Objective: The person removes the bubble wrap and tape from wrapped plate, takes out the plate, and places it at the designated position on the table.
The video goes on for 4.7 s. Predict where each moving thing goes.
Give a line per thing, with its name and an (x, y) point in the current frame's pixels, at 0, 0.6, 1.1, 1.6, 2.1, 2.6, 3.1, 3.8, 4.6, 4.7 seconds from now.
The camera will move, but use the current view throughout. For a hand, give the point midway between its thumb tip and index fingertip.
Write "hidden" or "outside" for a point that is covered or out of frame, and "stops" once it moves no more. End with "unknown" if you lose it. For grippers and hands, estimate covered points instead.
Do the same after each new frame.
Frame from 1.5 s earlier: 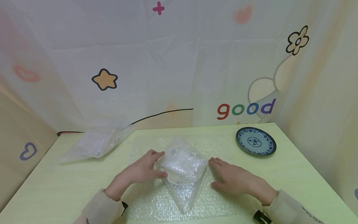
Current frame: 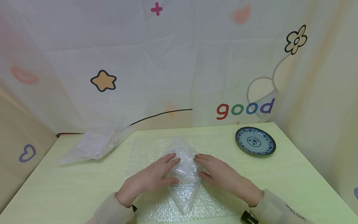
right hand: (197, 163) (197, 165) (197, 164) (197, 164) (197, 164) (197, 166) (197, 166) (196, 166) (200, 170) (201, 170)

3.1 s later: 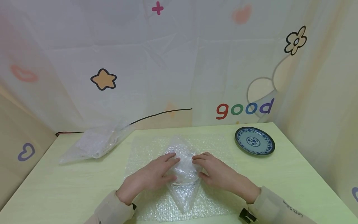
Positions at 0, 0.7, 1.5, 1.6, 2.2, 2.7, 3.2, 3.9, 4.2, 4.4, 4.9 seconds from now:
right hand: (196, 165) (195, 165) (199, 169) (200, 169) (202, 169) (202, 169) (202, 169) (201, 169) (201, 169) (201, 169) (201, 165)

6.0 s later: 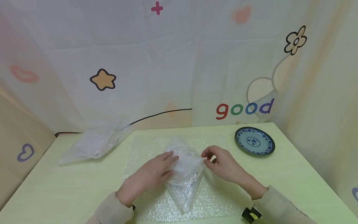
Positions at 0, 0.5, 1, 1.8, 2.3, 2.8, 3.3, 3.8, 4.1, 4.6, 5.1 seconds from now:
clear bubble wrap sheet: (183, 170) (183, 169) (181, 169) (181, 169) (180, 169) (180, 168) (180, 168) (179, 168) (178, 167) (177, 167) (175, 167)
left hand: (178, 161) (176, 157) (174, 154) (173, 152) (173, 153) (173, 152) (168, 148) (166, 146) (165, 145) (161, 142) (156, 141)
right hand: (203, 156) (201, 158) (197, 160) (192, 163) (191, 158) (191, 162) (194, 165) (193, 159) (193, 163) stops

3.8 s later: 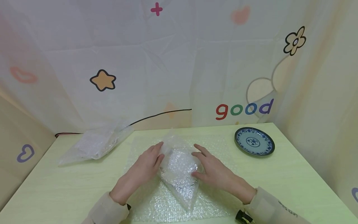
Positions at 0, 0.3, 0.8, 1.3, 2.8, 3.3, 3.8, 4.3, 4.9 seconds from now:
clear bubble wrap sheet: (179, 168) (178, 167) (176, 167) (175, 168) (173, 168) stops
left hand: (166, 147) (165, 145) (160, 142) (156, 142) (160, 147) (172, 155) (172, 154) (168, 154) (166, 156)

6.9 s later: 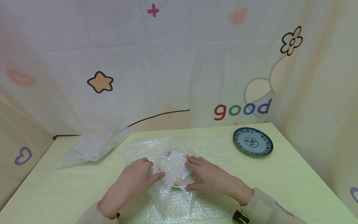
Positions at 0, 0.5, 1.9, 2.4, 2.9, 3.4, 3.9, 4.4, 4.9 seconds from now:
left hand: (160, 172) (156, 176) (145, 185) (148, 183) (149, 188) (147, 191) (150, 185) (154, 176) (155, 176)

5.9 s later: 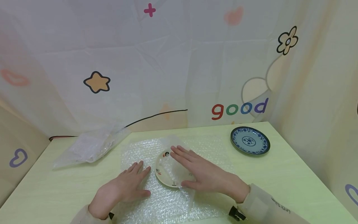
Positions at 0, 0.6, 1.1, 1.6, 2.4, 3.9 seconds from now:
clear bubble wrap sheet: (163, 177) (163, 176) (164, 175) (166, 175) (168, 174) (171, 174)
right hand: (177, 165) (174, 168) (179, 163) (184, 158) (190, 151) (197, 148)

